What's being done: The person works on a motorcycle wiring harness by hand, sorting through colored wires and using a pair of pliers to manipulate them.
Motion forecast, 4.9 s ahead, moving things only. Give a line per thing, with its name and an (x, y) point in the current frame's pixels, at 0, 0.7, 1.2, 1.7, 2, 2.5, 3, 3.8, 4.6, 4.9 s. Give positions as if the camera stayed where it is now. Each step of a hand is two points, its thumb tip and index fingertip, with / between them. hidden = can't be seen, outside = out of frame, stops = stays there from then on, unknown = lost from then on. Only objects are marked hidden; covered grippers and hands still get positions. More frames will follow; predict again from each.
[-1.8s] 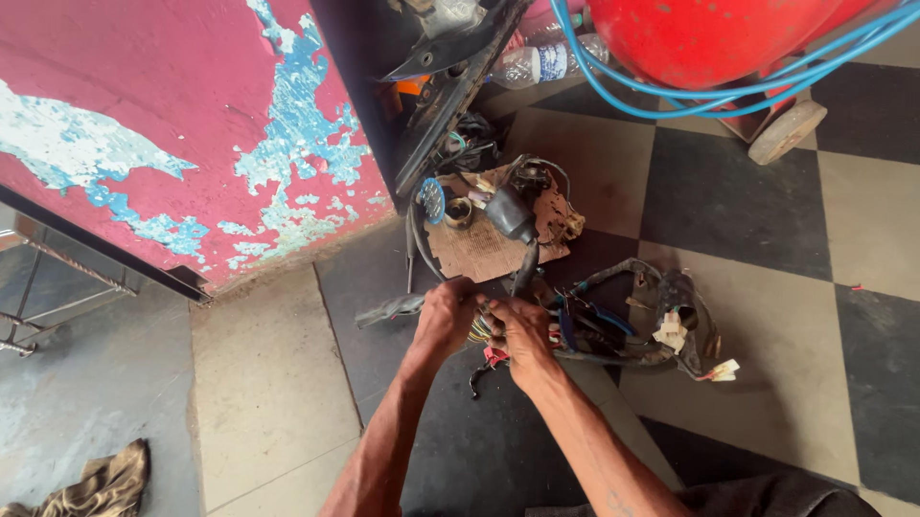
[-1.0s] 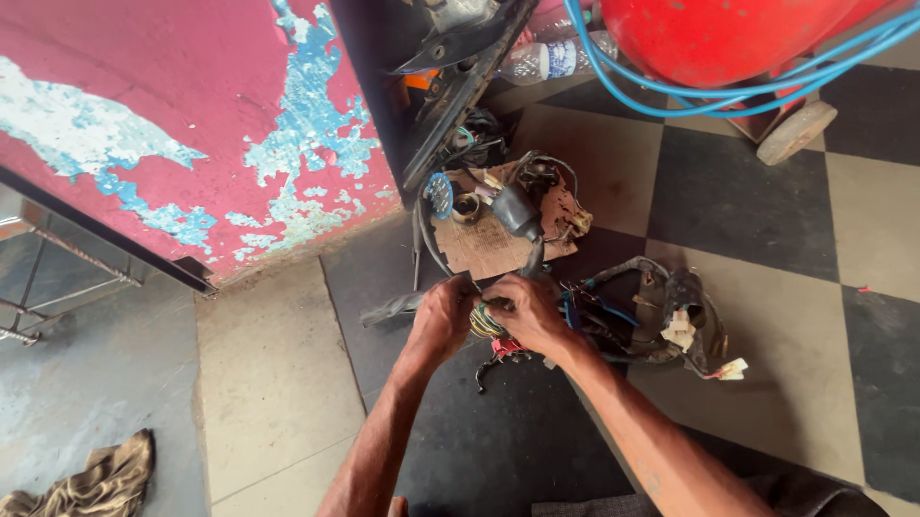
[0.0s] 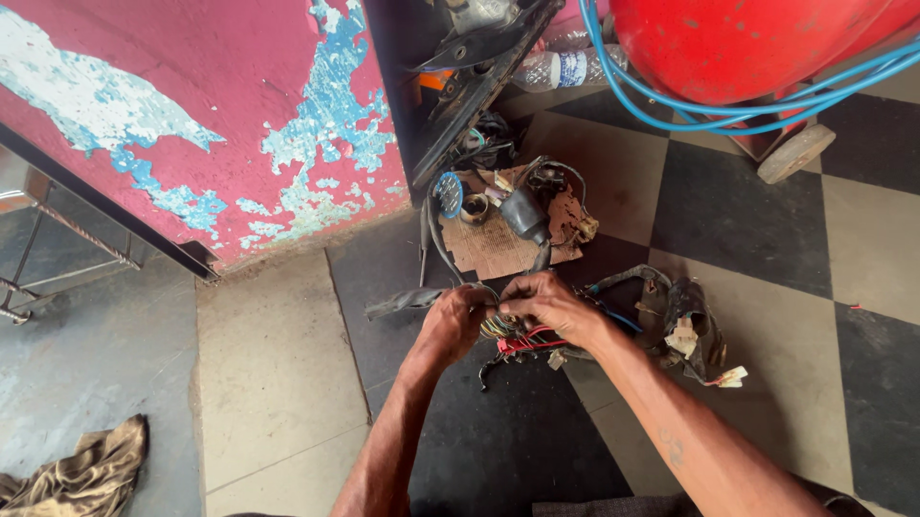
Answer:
right hand: (502, 309)/(503, 307) (521, 312)/(518, 308) (510, 309)/(504, 301) (512, 307)/(505, 306) (516, 312)/(514, 307) (512, 304)/(510, 314) (512, 309)/(512, 307) (506, 347)/(491, 318) (510, 306)/(503, 305) (514, 313)/(508, 305)

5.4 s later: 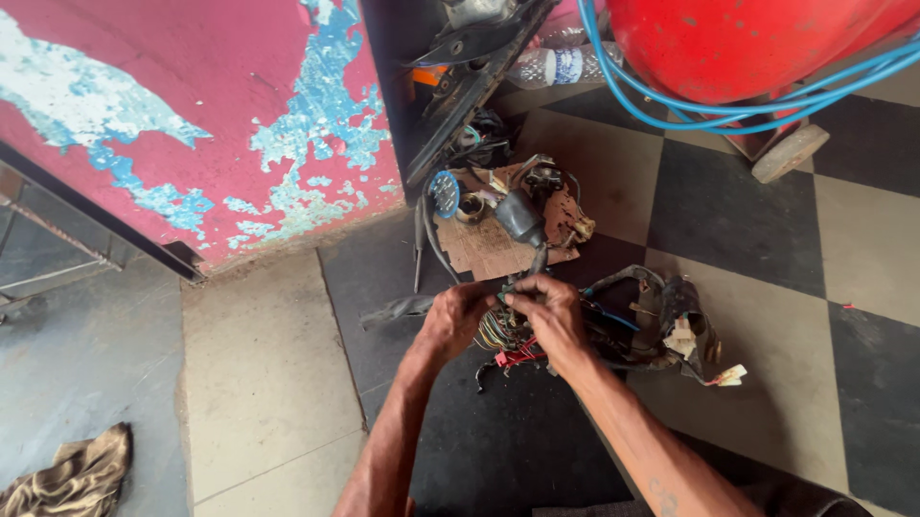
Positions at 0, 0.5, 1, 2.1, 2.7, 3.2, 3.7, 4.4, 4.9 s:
motorcycle wiring harness: (500, 326) (484, 320) (487, 317) (493, 320) (489, 310) (495, 311) (477, 309) (484, 325) (491, 333)
left hand: (494, 296)/(496, 293) (472, 285)/(484, 291) (455, 296)/(465, 297) (470, 302)/(474, 275) (460, 363)/(470, 322) (449, 328)/(444, 314) (453, 305)/(456, 312) (450, 314)/(447, 304) (473, 314)/(455, 313)
right hand: (506, 296)/(508, 294) (496, 338)/(487, 329) (516, 304)/(512, 294) (518, 332)/(511, 311) (522, 307)/(525, 310) (530, 310)/(529, 314) (492, 311)/(492, 284) (487, 294)/(483, 295) (480, 291)/(475, 285)

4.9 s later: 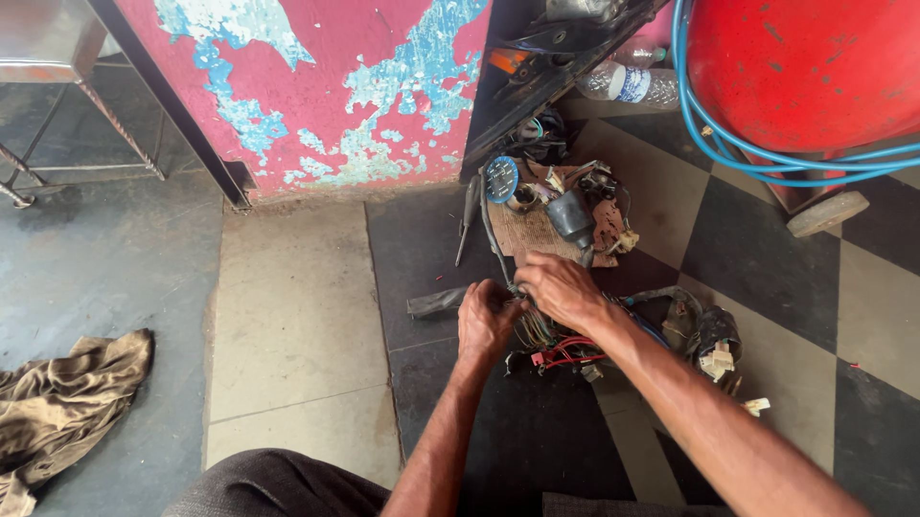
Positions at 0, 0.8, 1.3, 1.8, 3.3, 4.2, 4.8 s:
left hand: (527, 303)/(507, 298) (515, 312)/(527, 288) (539, 302)/(535, 284) (524, 295)/(528, 294) (530, 296)/(526, 292) (538, 296)/(533, 288) (521, 287)/(519, 284)
right hand: (528, 284)/(524, 278) (548, 296)/(546, 295) (551, 293)/(546, 294) (547, 311)/(541, 308) (550, 293)/(546, 301) (546, 286)/(544, 289) (539, 293)/(546, 285)

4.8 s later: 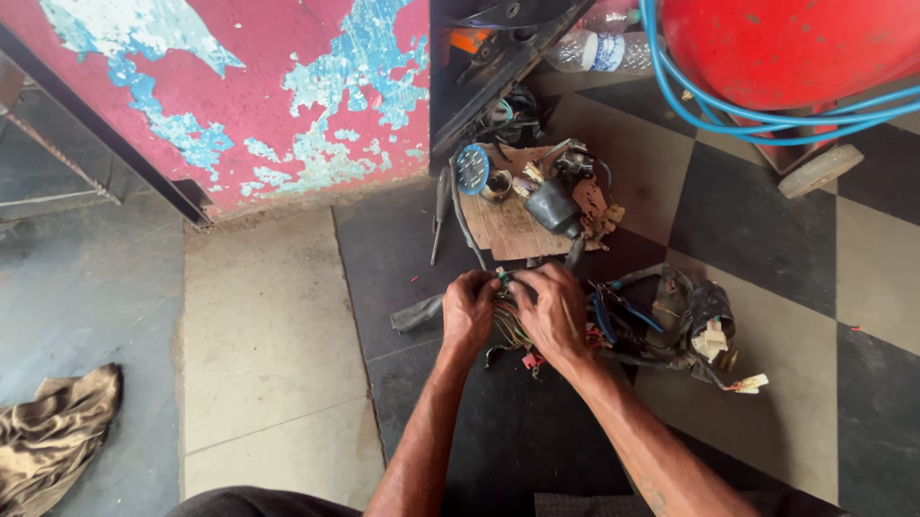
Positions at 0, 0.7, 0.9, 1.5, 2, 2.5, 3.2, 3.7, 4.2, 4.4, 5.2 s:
left hand: (495, 280)/(493, 277) (498, 273)/(496, 274) (501, 274)/(501, 280) (494, 284)/(496, 274) (494, 283)/(495, 269) (495, 274)/(488, 266) (502, 281)/(493, 282) (515, 291)/(506, 276) (498, 276)/(500, 277) (501, 278)/(503, 276) (509, 287)/(510, 272)
right hand: (513, 285)/(520, 275) (506, 290)/(510, 289) (504, 300)/(506, 295) (526, 291)/(529, 269) (511, 284)/(507, 279) (512, 283)/(511, 281) (508, 293)/(500, 286) (514, 280)/(515, 278) (517, 279)/(514, 279) (520, 286)/(518, 285) (517, 293)/(513, 288)

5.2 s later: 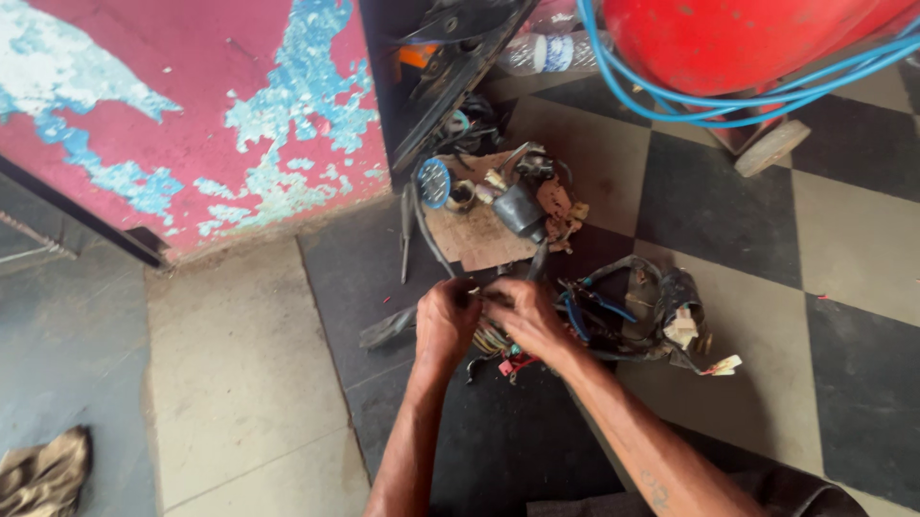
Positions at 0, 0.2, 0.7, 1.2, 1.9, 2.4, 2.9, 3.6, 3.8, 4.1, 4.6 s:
left hand: (474, 298)/(473, 282) (477, 299)/(474, 280) (474, 296)/(470, 278) (451, 296)/(465, 280) (464, 286)/(464, 284) (464, 286)/(463, 288) (470, 291)/(457, 289) (462, 297)/(471, 288) (473, 298)/(463, 287) (474, 296)/(469, 284) (470, 289)/(461, 282)
right hand: (482, 303)/(478, 298) (486, 302)/(485, 289) (479, 303)/(475, 291) (482, 304)/(493, 304) (475, 302)/(482, 295) (479, 310)/(474, 304) (480, 301)/(479, 292) (480, 292)/(481, 280) (484, 279)/(497, 267) (484, 298)/(482, 279) (481, 293)/(476, 284)

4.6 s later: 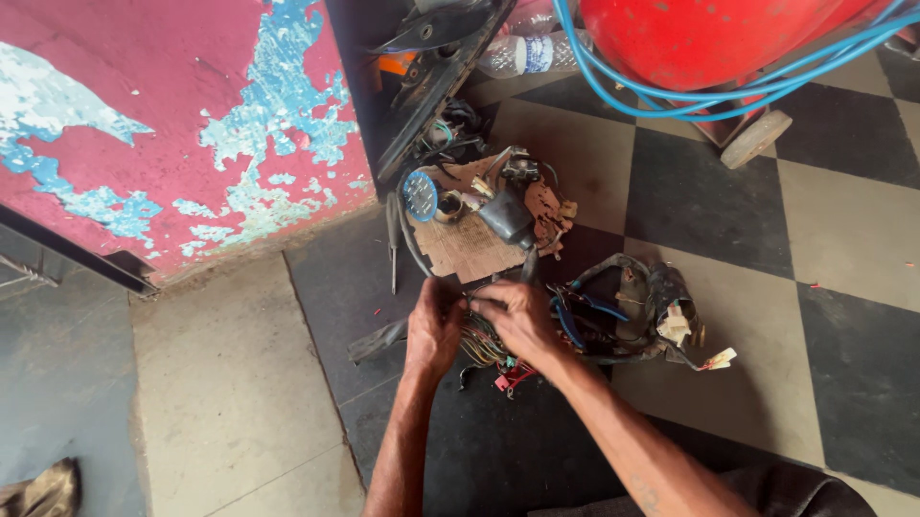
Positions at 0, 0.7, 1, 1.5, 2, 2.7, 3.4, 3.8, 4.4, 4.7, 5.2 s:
left hand: (462, 300)/(453, 293) (472, 306)/(464, 310) (471, 304)/(464, 304) (474, 307)/(469, 302) (470, 295)/(467, 306) (476, 301)/(468, 308) (481, 303)/(480, 309) (485, 318)/(483, 304) (478, 299)/(476, 296) (474, 296)/(472, 297) (474, 293)/(454, 300)
right hand: (473, 304)/(468, 294) (489, 298)/(489, 309) (487, 296)/(486, 303) (478, 309)/(471, 295) (485, 306)/(486, 304) (489, 308)/(484, 296) (487, 297)/(483, 301) (488, 299)/(487, 302) (483, 308)/(480, 307) (480, 318)/(480, 321) (482, 320)/(482, 319)

